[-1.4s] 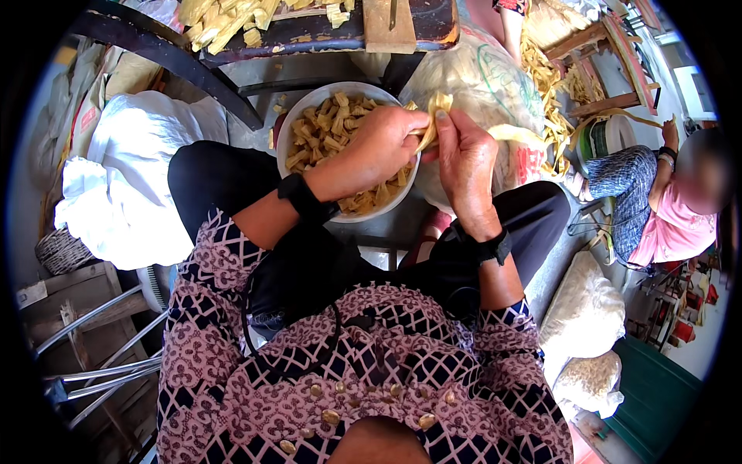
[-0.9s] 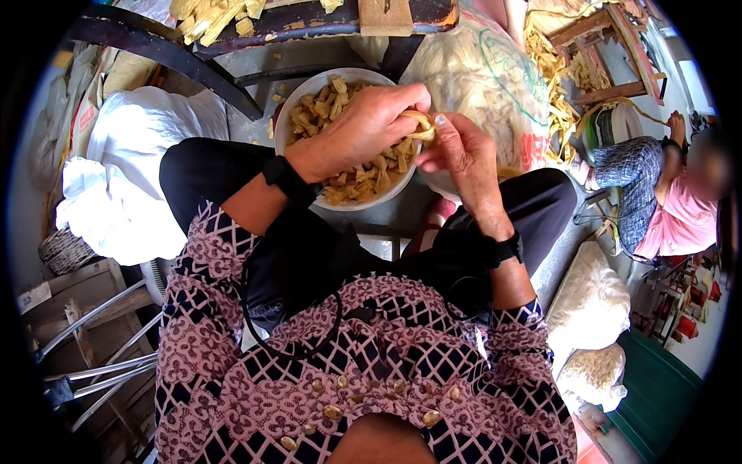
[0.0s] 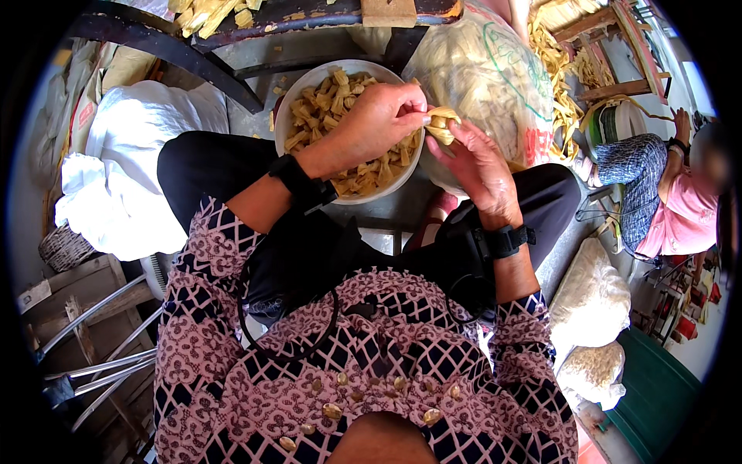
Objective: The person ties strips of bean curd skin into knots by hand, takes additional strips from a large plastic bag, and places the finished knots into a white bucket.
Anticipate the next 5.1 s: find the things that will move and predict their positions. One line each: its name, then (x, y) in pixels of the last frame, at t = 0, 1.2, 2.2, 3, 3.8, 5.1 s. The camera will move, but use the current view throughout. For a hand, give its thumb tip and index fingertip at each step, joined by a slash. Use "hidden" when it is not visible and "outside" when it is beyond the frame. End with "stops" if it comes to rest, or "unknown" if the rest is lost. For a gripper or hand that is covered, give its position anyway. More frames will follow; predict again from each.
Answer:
long yellow bean curd skin strip: (439, 123) (441, 112) (433, 131) outside (460, 79) (436, 105)
left hand: (425, 120)/(420, 117) (425, 92)/(404, 114) (421, 108)/(419, 107) outside (432, 69)/(454, 88) (428, 103)/(430, 97)
right hand: (457, 127)/(445, 120) (448, 130)/(443, 127) (449, 152)/(442, 151) outside (391, 105)/(389, 85) (437, 116)/(431, 105)

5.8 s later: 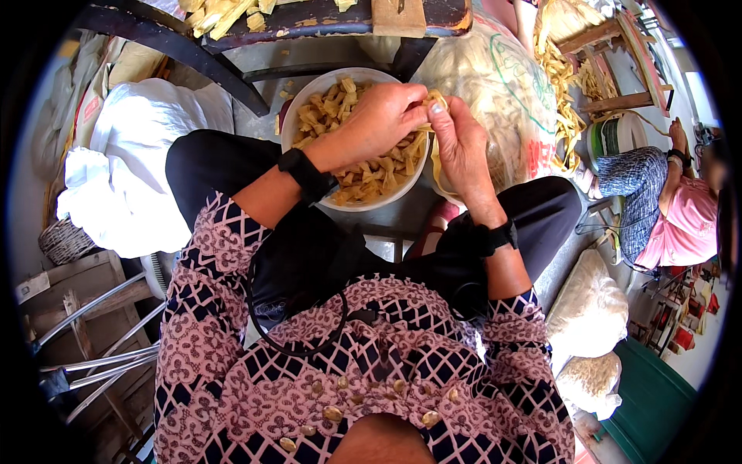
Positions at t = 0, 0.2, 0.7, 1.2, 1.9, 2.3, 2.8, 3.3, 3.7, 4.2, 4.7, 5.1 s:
long yellow bean curd skin strip: (436, 107) (438, 105) (447, 115) (430, 125) outside (461, 53) (467, 103) (449, 135) (442, 126) (446, 122) (451, 119) (440, 126)
left hand: (437, 117)/(419, 112) (426, 78)/(414, 102) (425, 80)/(413, 105) (427, 106)/(428, 107) outside (404, 34)/(381, 47) (465, 101)/(468, 133) (443, 121)/(457, 111) (440, 125)/(442, 118) (443, 120)/(446, 113) (448, 118)/(450, 111) (433, 115)/(432, 115)
right hand: (433, 105)/(432, 105) (429, 116)/(437, 103) (461, 145)/(453, 139) (448, 148)/(438, 150) outside (479, 23)/(467, 33) (476, 123)/(456, 126) (461, 129)/(445, 133) (443, 134)/(443, 128) (451, 130)/(444, 119) (457, 128)/(453, 110) (453, 141)/(441, 126)

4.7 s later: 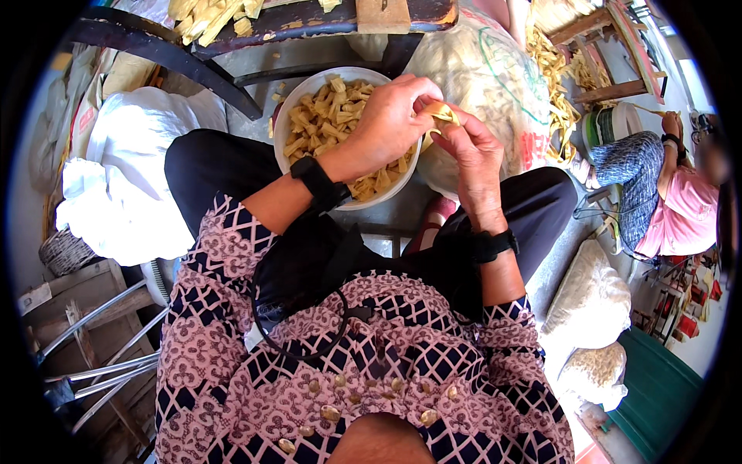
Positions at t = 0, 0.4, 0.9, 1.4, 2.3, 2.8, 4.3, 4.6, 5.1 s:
long yellow bean curd skin strip: (441, 114) (431, 121) (433, 107) (435, 105) (435, 132) outside (462, 122) (454, 131) (443, 125)
left hand: (438, 112)/(439, 105) (423, 110)/(422, 111) (434, 115)/(422, 115) (424, 78)/(417, 103) (429, 118)/(429, 121) outside (453, 134)/(446, 139) (449, 114)/(473, 105) (441, 118)/(447, 113)
right hand: (448, 122)/(443, 105) (444, 135)/(432, 121) (440, 116)/(424, 111) (440, 118)/(441, 109) (447, 151)/(438, 156) (448, 1)/outside (466, 110)/(461, 125) (467, 117)/(450, 130) (448, 128)/(446, 123)

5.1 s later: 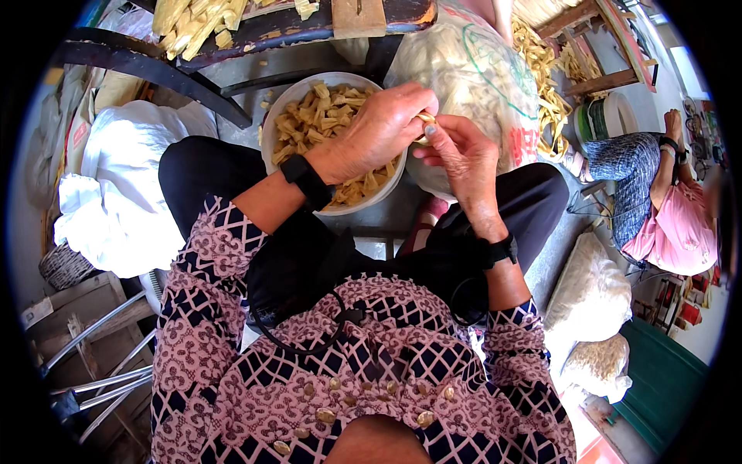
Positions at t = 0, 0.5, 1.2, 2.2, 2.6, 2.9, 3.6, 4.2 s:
long yellow bean curd skin strip: (425, 125) (431, 127) (434, 104) (424, 130) outside (421, 2) (448, 118) (432, 119)
left hand: (423, 119)/(428, 113) (422, 115)/(424, 110) (429, 82)/(403, 109) (412, 109)/(411, 109) outside outside (430, 109)/(436, 120) (413, 112)/(437, 103)
right hand: (430, 128)/(429, 123) (448, 132)/(435, 121) (431, 109)/(433, 102) (443, 147)/(433, 146) outside (439, 14)/(435, 9) (450, 133)/(432, 124) (442, 114)/(430, 128)

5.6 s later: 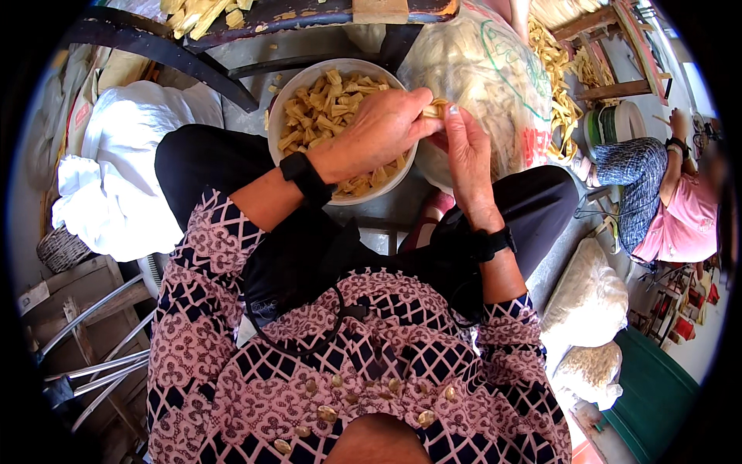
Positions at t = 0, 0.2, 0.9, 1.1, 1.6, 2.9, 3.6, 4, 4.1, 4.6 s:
long yellow bean curd skin strip: (435, 109) (442, 103) (428, 105) (409, 97) outside hidden hidden hidden hidden hidden
left hand: (434, 120)/(421, 114) (436, 107)/(419, 117) (437, 116)/(433, 114) (421, 94)/(419, 98) outside (367, 132)/(353, 118) (370, 130)/(371, 113) (360, 140)/(366, 117) (360, 141)/(369, 116) (356, 149)/(365, 120)
right hand: (448, 107)/(431, 108) (433, 108)/(435, 107) (453, 143)/(444, 132) (430, 131)/(423, 132) (429, 1)/(424, 3) outside (564, 153)/(559, 151) (539, 119)/(535, 117) (534, 112)/(530, 108) (519, 99)/(514, 94)

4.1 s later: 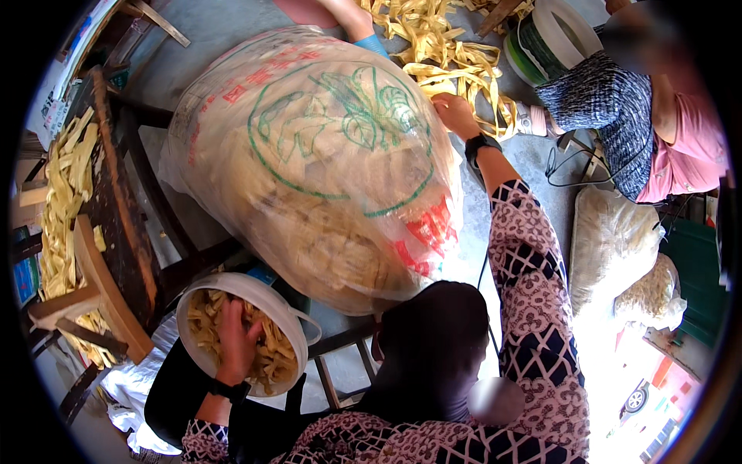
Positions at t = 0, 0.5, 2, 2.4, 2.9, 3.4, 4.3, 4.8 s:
long yellow bean curd skin strip: hidden (448, 80) hidden outside (214, 363) (192, 328) (225, 341) (246, 364)
left hand: (259, 321)/(246, 303) (261, 331)/(248, 305) (249, 318)/(243, 315) outside/(239, 448) (206, 370)/(204, 366) (183, 354)/(232, 349) (250, 350)/(251, 342) (231, 359)/(232, 364)
right hand: (436, 103)/(431, 99) (411, 97)/(404, 91) unknown

